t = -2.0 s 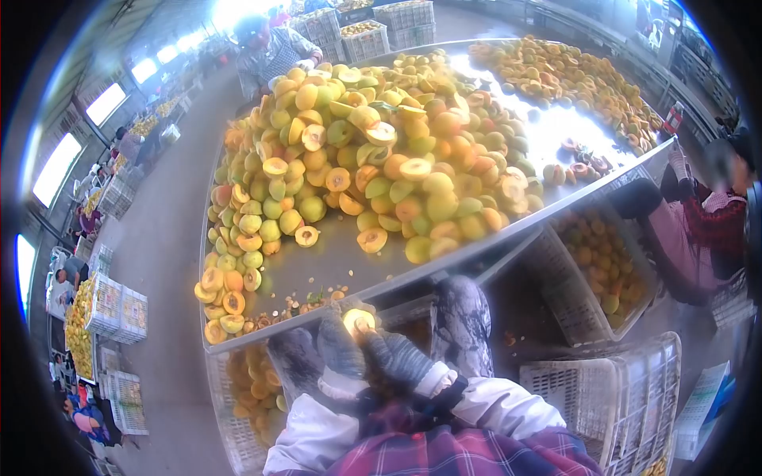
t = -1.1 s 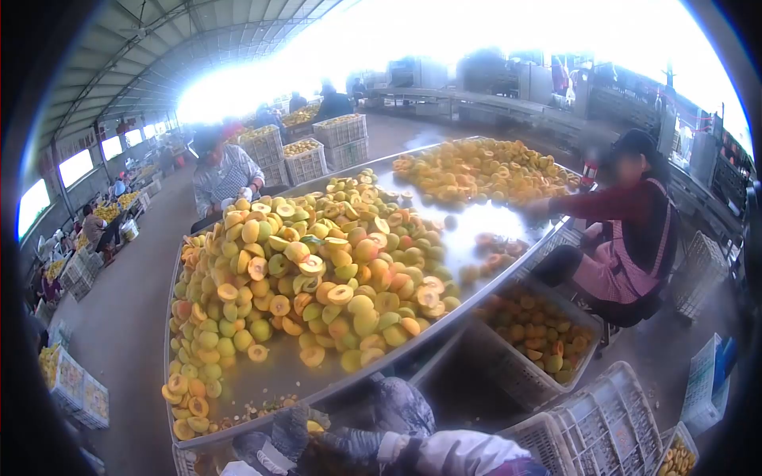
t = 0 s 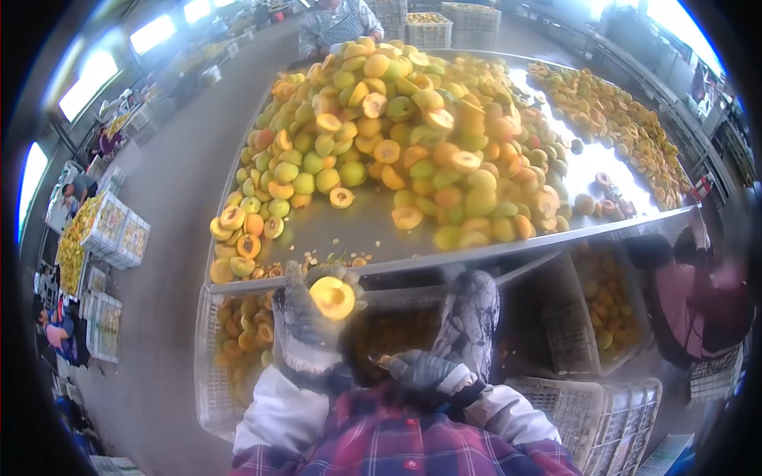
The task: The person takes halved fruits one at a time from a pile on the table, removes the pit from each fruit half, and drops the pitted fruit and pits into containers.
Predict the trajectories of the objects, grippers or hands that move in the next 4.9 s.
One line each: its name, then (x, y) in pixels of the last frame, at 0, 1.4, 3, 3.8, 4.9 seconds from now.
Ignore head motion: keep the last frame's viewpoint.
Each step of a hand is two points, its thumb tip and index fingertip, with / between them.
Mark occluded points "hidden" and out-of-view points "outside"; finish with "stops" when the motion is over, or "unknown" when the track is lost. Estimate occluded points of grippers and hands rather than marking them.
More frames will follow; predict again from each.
yellow peach half: (342, 198) (342, 198) hidden (344, 271) (377, 287)
small metal pitting knife: (379, 359) (388, 349) hidden (387, 329) (380, 298)
left hand: (320, 280)/(313, 255) (279, 278)/(322, 278) unknown
right hand: (383, 376)/(391, 375) (380, 357)/(377, 348) unknown

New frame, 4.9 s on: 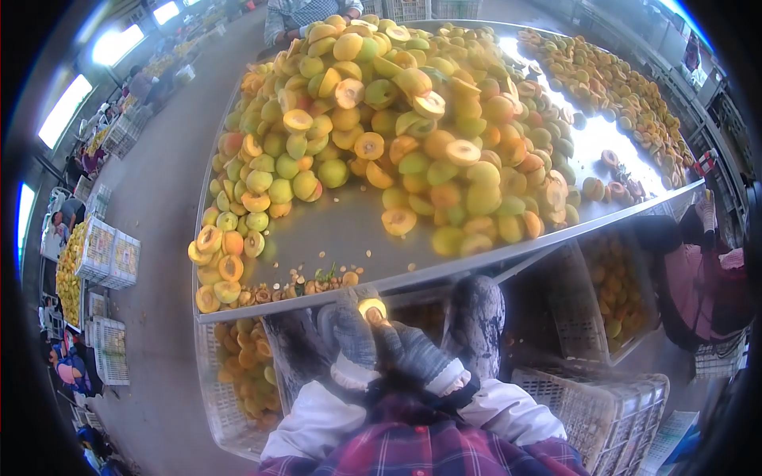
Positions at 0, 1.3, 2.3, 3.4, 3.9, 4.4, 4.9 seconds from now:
yellow peach half: (371, 311) (383, 341) hidden hidden hidden hidden hidden
yellow-green peach half: (305, 184) (305, 184) (311, 185) (348, 332) (366, 336) (381, 340) (388, 341)
red-tinged peach half with pit: (316, 193) (316, 193) (330, 212) (335, 234) stops
small metal pitting knife: (376, 320) (381, 342) (376, 359) (381, 373) (387, 373) (387, 348) (391, 349)
left hand: (372, 307)/(370, 298) (358, 300)/(362, 290) (328, 191)/(306, 170) (338, 326)/(350, 311) (350, 315)/(360, 307) (379, 329)/(363, 316) (377, 332)/(370, 318)
right hand: (375, 343)/(373, 321) (377, 358)/(366, 353) (382, 360)/(378, 359) (386, 392)/(375, 382) (393, 389)/(378, 372) (390, 358)/(382, 359) (384, 390)/(387, 347)

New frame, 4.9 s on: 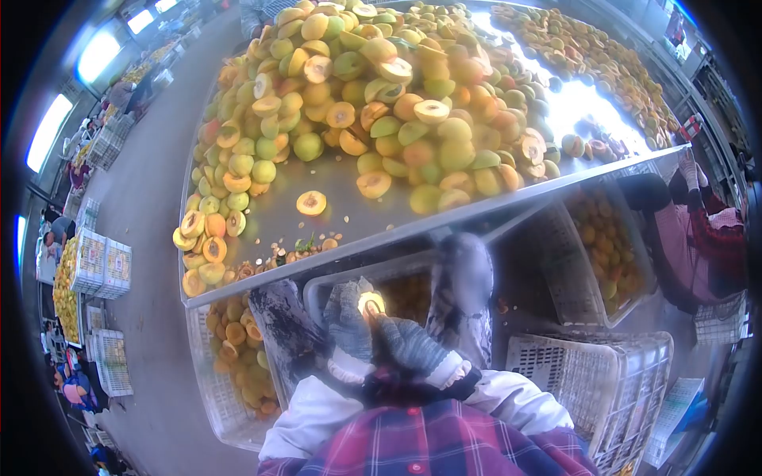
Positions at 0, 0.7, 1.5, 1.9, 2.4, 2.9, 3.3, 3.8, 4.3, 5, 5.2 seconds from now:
yellow-green peach half: (371, 306) (384, 287) (372, 302) (381, 306) (382, 300) (391, 297) (388, 303) (404, 311) (406, 291) (399, 306) (403, 300)
small metal pitting knife: (374, 312) (380, 303) (369, 310) (381, 310) (395, 302) (386, 301) (390, 309) (401, 317) (403, 304) (389, 313) (392, 308)
left hand: (359, 296)/(350, 282) (385, 279)/(380, 271) (351, 289)/(356, 279) (369, 288)/(375, 284) (378, 291)/(363, 273) (392, 283)/(389, 278) (372, 287)/(374, 280) (403, 293)/(404, 291) (394, 269)/(402, 274) (405, 289)/(409, 288) (403, 282)/(408, 282)
right hand: (369, 356)/(369, 310) (384, 317)/(372, 311) (381, 311)/(364, 314) (387, 315)/(370, 331) (399, 302)/(383, 321) (388, 316)/(379, 314) (393, 348)/(388, 314) (406, 318)/(386, 335) (394, 333)/(393, 301) (399, 316)/(381, 316) (390, 321)/(377, 322)

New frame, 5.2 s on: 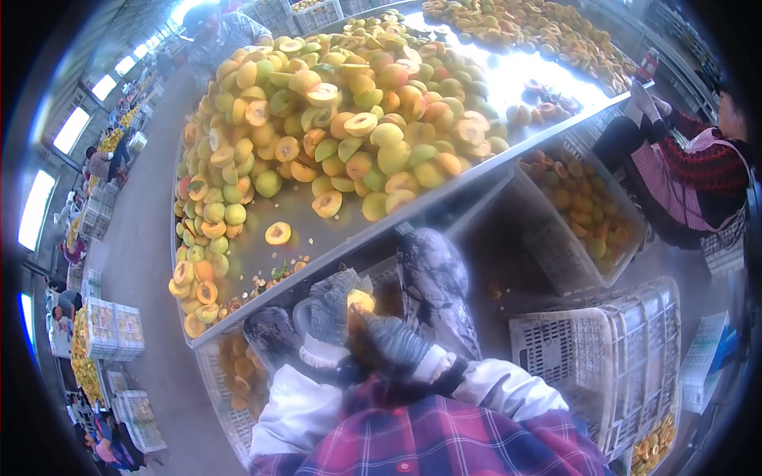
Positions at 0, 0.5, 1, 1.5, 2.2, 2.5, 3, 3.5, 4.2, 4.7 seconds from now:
yellow-green peach half: (360, 302) (339, 293) (349, 276) (300, 304) (318, 292) (329, 295) (333, 308) (333, 297) stops
small metal pitting knife: (357, 312) (353, 299) (360, 296) (340, 304) (330, 295) (339, 299) (342, 308) hidden hidden (335, 303)
left hand: (357, 286)/(364, 285) (342, 277)/(341, 273) (327, 270)/(338, 263) (264, 290)/(293, 275) (319, 284)/(303, 277) (331, 287)/(318, 279) (336, 294)/(328, 285) (321, 281)/(321, 274) (305, 281)/(307, 274) (323, 290)/(314, 282)
right hand: (357, 324)/(347, 328) (349, 322)/(355, 306) (362, 275)/(344, 281) (340, 311)/(331, 298) (340, 330)/(327, 289) (349, 323)/(335, 291) (341, 319)/(344, 318) (336, 317)/(333, 315) (337, 313)/(333, 304) (334, 316)/(334, 304)

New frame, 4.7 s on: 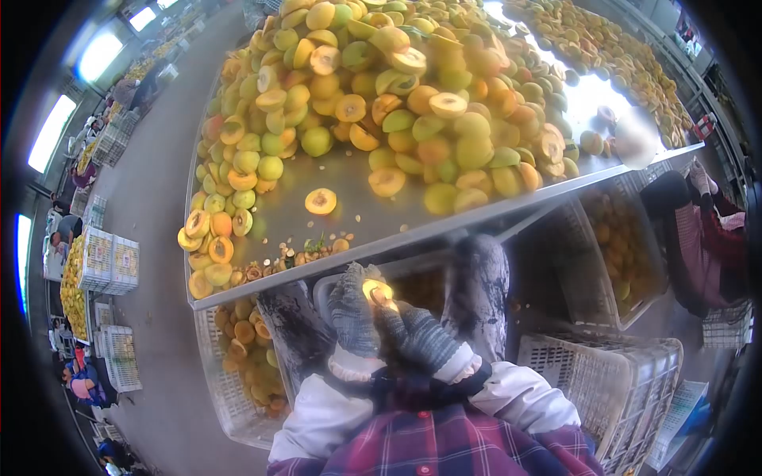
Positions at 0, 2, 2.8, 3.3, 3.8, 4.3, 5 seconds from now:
yellow-green peach half: (377, 293) (391, 297) (390, 317) (399, 315) (397, 303) (393, 306) (403, 325)
small metal pitting knife: (382, 299) (396, 310) (396, 333) (402, 324) (394, 307) (393, 314) (404, 330)
left hand: (373, 282)/(362, 270) (383, 277)/(389, 270) (392, 304)/(392, 302) (415, 308)/(411, 294) (401, 294)/(405, 289) (397, 300)/(400, 289) (407, 280)/(413, 283)
right hand: (381, 315)/(378, 298) (390, 325)/(382, 310) (390, 337)/(372, 350) (399, 327)/(380, 341) (390, 319)/(376, 329) (384, 340)/(383, 328) (386, 350)/(388, 343)

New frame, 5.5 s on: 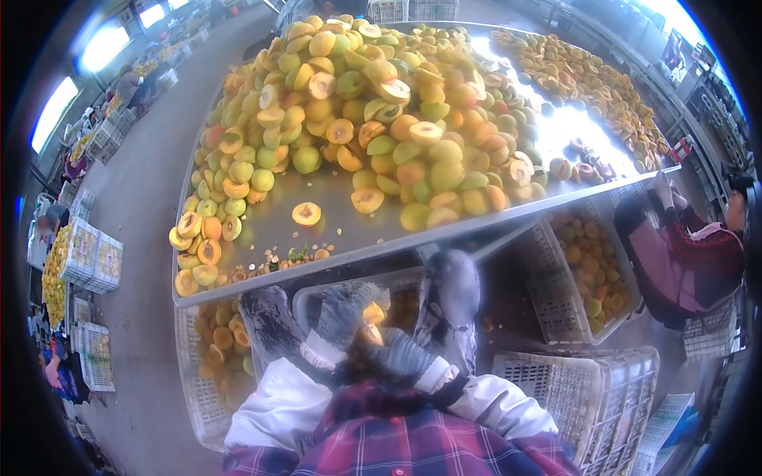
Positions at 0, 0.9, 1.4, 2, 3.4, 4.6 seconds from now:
yellow-green peach half: (373, 314) (315, 319) hidden hidden hidden hidden
small metal pitting knife: (373, 336) (355, 361) (349, 357) (356, 361) (363, 356) (369, 363)
peach pit with yellow flesh: (369, 331) (342, 349) (337, 346) (341, 348) (358, 352) (357, 347)
left hand: (372, 293)/(380, 289) (291, 292)/(313, 292) (280, 322)/(302, 326) (328, 313)/(340, 330) (336, 297)/(354, 316) (329, 311)/(325, 306)
right hand: (362, 341)/(360, 353) (345, 372)/(340, 360) (343, 377)/(336, 365) (352, 378)/(346, 364) (360, 385)/(363, 364) (365, 383)/(355, 377)

